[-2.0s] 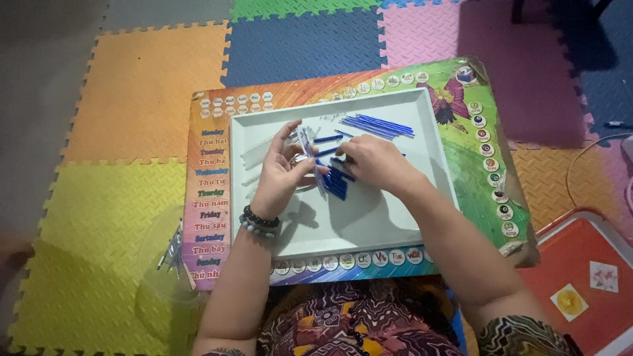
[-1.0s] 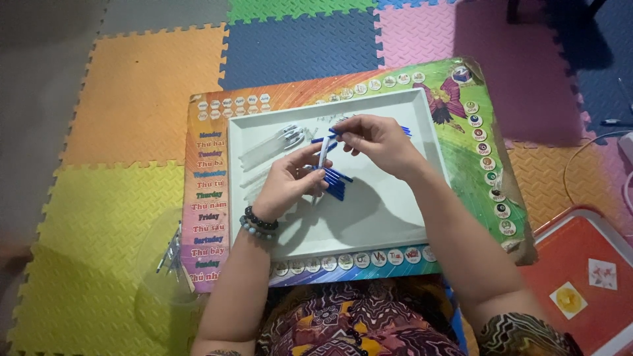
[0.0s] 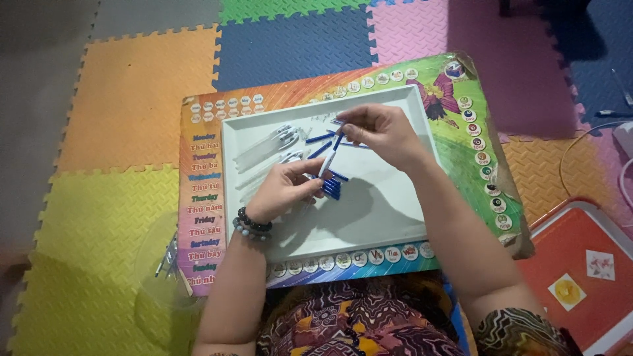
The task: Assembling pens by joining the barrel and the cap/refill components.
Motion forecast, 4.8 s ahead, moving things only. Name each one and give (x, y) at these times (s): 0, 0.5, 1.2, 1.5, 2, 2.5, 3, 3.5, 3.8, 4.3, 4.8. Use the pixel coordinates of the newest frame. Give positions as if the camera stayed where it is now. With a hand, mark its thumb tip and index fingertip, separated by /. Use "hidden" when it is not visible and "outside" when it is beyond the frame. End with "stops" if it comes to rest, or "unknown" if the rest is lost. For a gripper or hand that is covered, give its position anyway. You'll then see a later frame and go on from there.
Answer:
clear pen barrel: (322, 173) (323, 172) (322, 168) (322, 169) (322, 172) (322, 172) (215, 154) (157, 246) hidden hidden hidden
clear pen barrel: hidden hidden hidden hidden hidden hidden hidden hidden hidden (263, 154) (322, 160)
left hand: (319, 185)/(325, 159) (320, 183)/(325, 158) (317, 178)/(321, 156) (318, 178)/(323, 157) (318, 178)/(322, 161) (317, 180)/(323, 163) (227, 170)/(218, 145) (160, 252)/(152, 244) (187, 184)/(183, 179) (258, 177)/(260, 181) (316, 179)/(322, 166)
right hand: (344, 129)/(340, 120) (346, 130)/(344, 122) (340, 135)/(343, 137) (338, 141)/(341, 145) (334, 136)/(342, 153) (331, 134)/(343, 155) (352, 134)/(354, 130) (347, 134)/(348, 133) (349, 129)/(349, 126) (360, 114)/(357, 112) (348, 113)/(348, 113)

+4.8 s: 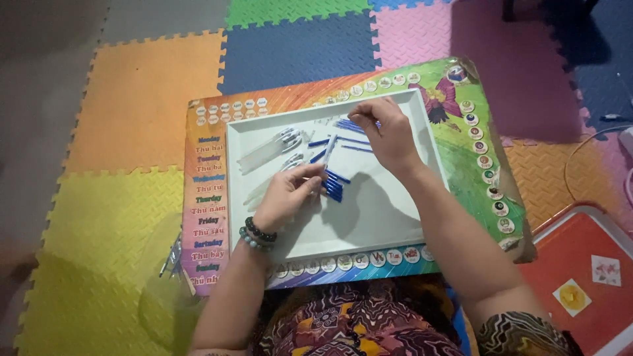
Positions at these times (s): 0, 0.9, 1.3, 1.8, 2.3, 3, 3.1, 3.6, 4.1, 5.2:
clear pen barrel: (325, 161) (319, 165) (321, 164) (323, 165) (326, 170) (311, 160) (312, 162) (319, 168) (324, 172) (323, 172)
thin blue ink refill: (358, 148) (361, 147) (364, 123) (346, 133) (331, 158) hidden hidden hidden hidden hidden
short blue pen tube: hidden hidden hidden hidden hidden (342, 166) (344, 151) (338, 140) (346, 138) (346, 138)
left hand: (319, 179)/(325, 167) (316, 178)/(322, 163) (315, 180)/(320, 164) (316, 182)/(321, 167) (317, 190)/(324, 176) (307, 176)/(310, 162) (307, 177)/(311, 163) (312, 186)/(318, 170) stops
right hand: (351, 115)/(351, 115) (367, 149)/(368, 144) (353, 124)/(352, 119) (350, 126)/(349, 123) (340, 142)/(330, 138) (348, 175)/(352, 165) (347, 160)/(348, 153) (349, 139)/(344, 138) (355, 125)/(347, 125) (352, 124)/(355, 129)

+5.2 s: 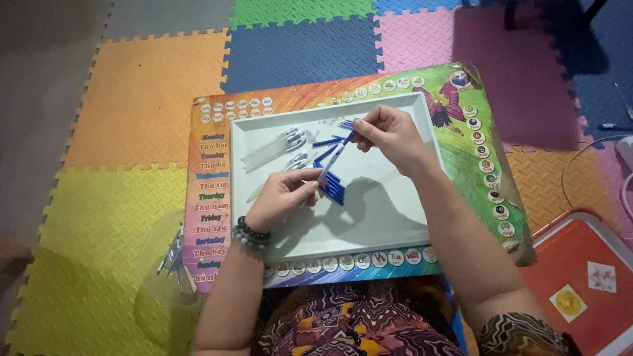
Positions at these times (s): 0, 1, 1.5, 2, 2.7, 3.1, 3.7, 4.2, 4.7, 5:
clear pen barrel: (325, 170) (326, 166) (325, 167) (326, 166) (149, 230) hidden hidden hidden hidden hidden
short blue pen tube: (324, 154) (324, 154) (324, 154) (324, 154) (324, 154) (324, 154) (346, 163) (352, 171) stops
left hand: (316, 187)/(322, 170) (314, 184)/(321, 168) (314, 184)/(320, 170) (315, 182)/(321, 166) (149, 251)/(147, 242) (160, 216)/(151, 206) (277, 151)/(281, 140) (274, 158)/(277, 148) (284, 152)/(287, 139) (297, 155)/(300, 136)
right hand: (356, 122)/(358, 127) (352, 136)/(348, 134) (348, 139)/(343, 140) (349, 139)/(344, 142) (341, 137)/(339, 136) (342, 138)/(343, 135) (338, 139)/(342, 137) (341, 137)/(343, 133) (344, 136)/(341, 128) (348, 134)/(345, 126)

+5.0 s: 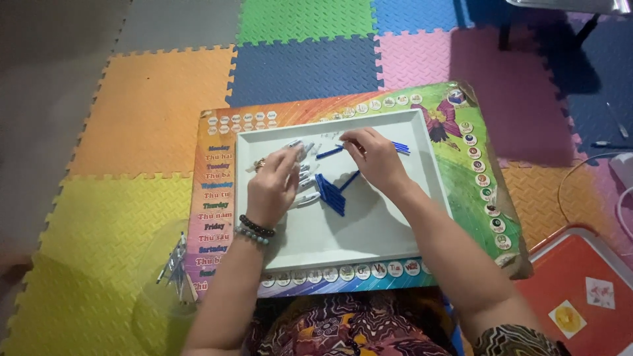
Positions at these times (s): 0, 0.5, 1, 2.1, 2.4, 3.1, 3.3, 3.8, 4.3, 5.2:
clear pen barrel: (288, 150) (321, 162) (324, 167) (307, 171) (312, 179) (321, 184) (322, 186) (305, 177) (309, 176) (313, 182)
thin blue ink refill: hidden hidden hidden (361, 137) (358, 134) (348, 139) (344, 144) hidden hidden hidden
short blue pen tube: (349, 182) (349, 182) (349, 182) (349, 182) (349, 182) (349, 182) (349, 182) (349, 183) (345, 157) (344, 149)
left hand: (297, 165)/(300, 147) (314, 177)/(317, 157) (315, 180)/(322, 161) (306, 175)/(310, 164) (312, 184)/(313, 165) (318, 198)/(323, 175) (318, 199)/(323, 175) (305, 182)/(306, 161) (308, 185)/(307, 163) (312, 189)/(311, 167)
right hand: (346, 145)/(344, 138) (349, 139)/(350, 131) (339, 144)/(343, 140) (364, 140)/(354, 133) (357, 136)/(356, 131) (350, 140)/(363, 107) (342, 149)/(353, 116) (349, 177)/(347, 167) (349, 166)/(348, 154) (347, 157)/(341, 150)

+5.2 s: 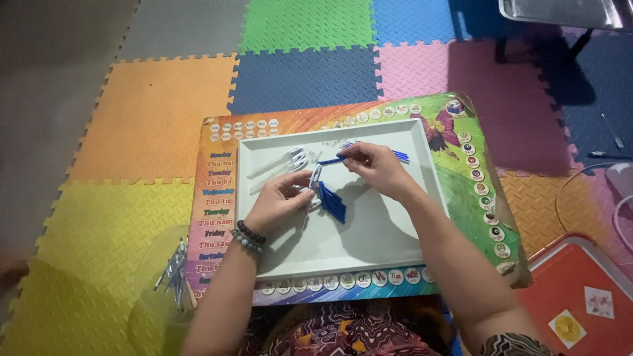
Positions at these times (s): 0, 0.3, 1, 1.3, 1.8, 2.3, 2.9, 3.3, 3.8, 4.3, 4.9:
clear pen barrel: (313, 188) (313, 187) (313, 184) (324, 190) (329, 191) (322, 178) stops
short blue pen tube: (344, 156) (342, 156) (354, 145) (347, 157) (345, 160) (344, 157) (344, 159) (341, 164) hidden hidden hidden
left hand: (312, 195)/(311, 173) (311, 195)/(312, 173) (312, 190)/(312, 168) (325, 196)/(324, 172) (328, 200)/(327, 174) (318, 189)/(320, 175) (316, 186)/(318, 175) (317, 187)/(319, 174) (316, 186)/(318, 174) (316, 187)/(319, 176) (318, 190)/(322, 179)
right hand: (347, 164)/(341, 156) (345, 161)/(343, 157) (349, 157)/(346, 130) (354, 146)/(346, 140) (349, 148)/(349, 147) (353, 147)/(352, 144) (350, 154)/(350, 150) (346, 157)/(346, 157) (345, 164)/(340, 163) (340, 165)/(342, 173) (340, 160)/(345, 178)

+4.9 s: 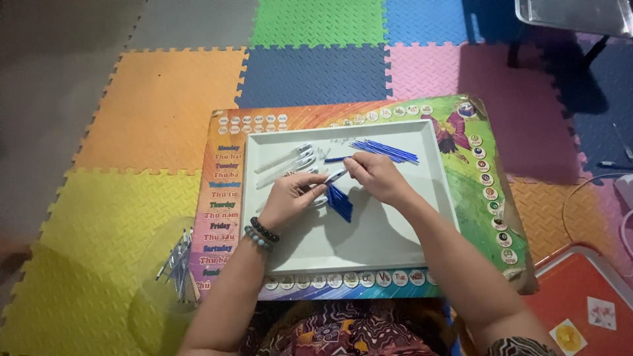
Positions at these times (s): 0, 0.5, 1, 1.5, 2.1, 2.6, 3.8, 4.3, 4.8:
clear pen barrel: (328, 180) (276, 164) (172, 240) hidden hidden hidden hidden hidden hidden
clear pen barrel: hidden hidden (284, 159) (284, 159) (308, 147) (341, 175) (329, 170) (329, 172) (332, 175)
thin blue ink refill: hidden hidden hidden hidden hidden hidden (382, 142) (358, 148) (350, 158)
left hand: (324, 189)/(328, 178) (270, 175)/(270, 155) (172, 251)/(168, 243) (260, 165)/(266, 150) (299, 166)/(307, 153) (334, 195)/(338, 175) (324, 188)/(324, 170) (325, 189)/(326, 170) (322, 191)/(328, 176)
right hand: (348, 159)/(352, 178) (361, 149)/(360, 148) (327, 171)/(326, 169) (354, 157)/(352, 152) (352, 149)/(356, 150) (355, 146)/(357, 149) (388, 145)/(387, 142) (362, 144)/(362, 143) (355, 151)/(358, 149)

